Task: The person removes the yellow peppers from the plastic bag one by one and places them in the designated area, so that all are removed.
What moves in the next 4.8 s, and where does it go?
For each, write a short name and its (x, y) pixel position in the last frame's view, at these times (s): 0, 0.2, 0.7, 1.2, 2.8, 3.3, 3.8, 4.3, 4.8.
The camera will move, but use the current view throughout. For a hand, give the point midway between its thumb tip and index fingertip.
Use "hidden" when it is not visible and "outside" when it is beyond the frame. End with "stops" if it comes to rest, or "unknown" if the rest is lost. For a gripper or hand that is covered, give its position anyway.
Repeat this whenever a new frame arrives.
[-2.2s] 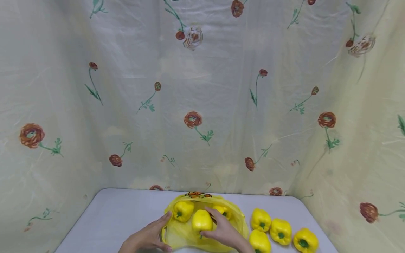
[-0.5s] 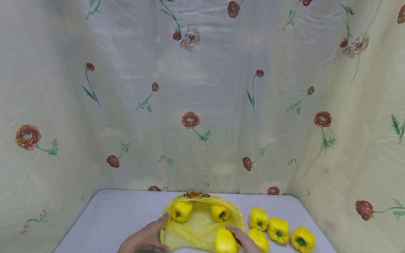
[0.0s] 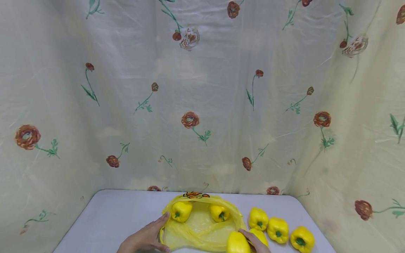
yellow bell pepper: (238, 244) (244, 243) (262, 241) (275, 240) hidden hidden (279, 248) stops
right hand: (240, 234) (245, 234) (264, 231) (274, 228) unknown

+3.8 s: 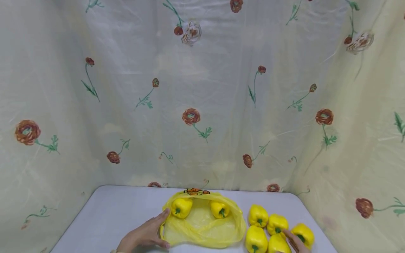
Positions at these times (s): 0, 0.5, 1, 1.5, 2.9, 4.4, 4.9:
right hand: (277, 230) (265, 220) (245, 209) (237, 203) (220, 198) (220, 199) (217, 201)

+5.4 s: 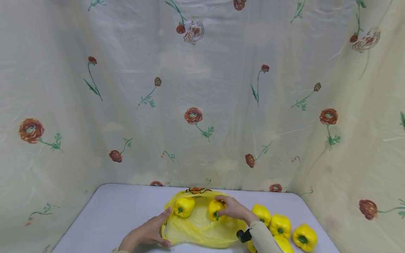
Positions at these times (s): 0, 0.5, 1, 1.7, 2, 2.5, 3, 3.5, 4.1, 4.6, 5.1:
yellow bell pepper: (216, 210) (216, 210) (214, 213) (213, 217) (213, 217) (212, 218) (210, 215) (212, 211) (218, 212) (231, 214) (250, 219)
right hand: (218, 201) (218, 200) (217, 204) (216, 207) (216, 207) (215, 207) (213, 206) (215, 202) (222, 201) (234, 203) (251, 208)

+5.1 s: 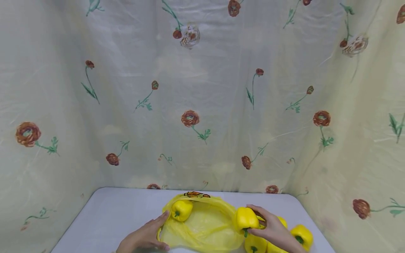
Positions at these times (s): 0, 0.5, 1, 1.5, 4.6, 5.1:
yellow bell pepper: (247, 220) (258, 225) (275, 234) (292, 238) hidden hidden
right hand: (248, 209) (258, 214) (274, 223) (291, 228) unknown

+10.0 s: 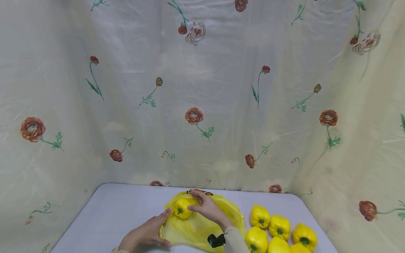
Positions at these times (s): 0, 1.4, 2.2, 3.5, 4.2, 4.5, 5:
yellow bell pepper: (184, 209) (184, 207) (184, 208) (184, 214) (185, 214) (187, 214) (189, 215)

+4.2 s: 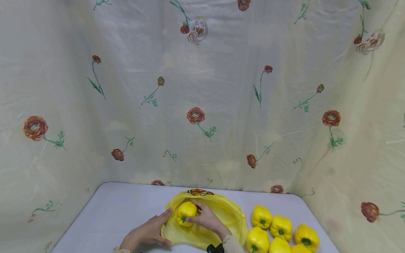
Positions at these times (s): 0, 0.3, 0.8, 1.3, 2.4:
yellow bell pepper: (187, 214) (188, 214) (191, 214) (196, 214) (214, 225)
right hand: (194, 204) (195, 204) (197, 204) (202, 204) (219, 213)

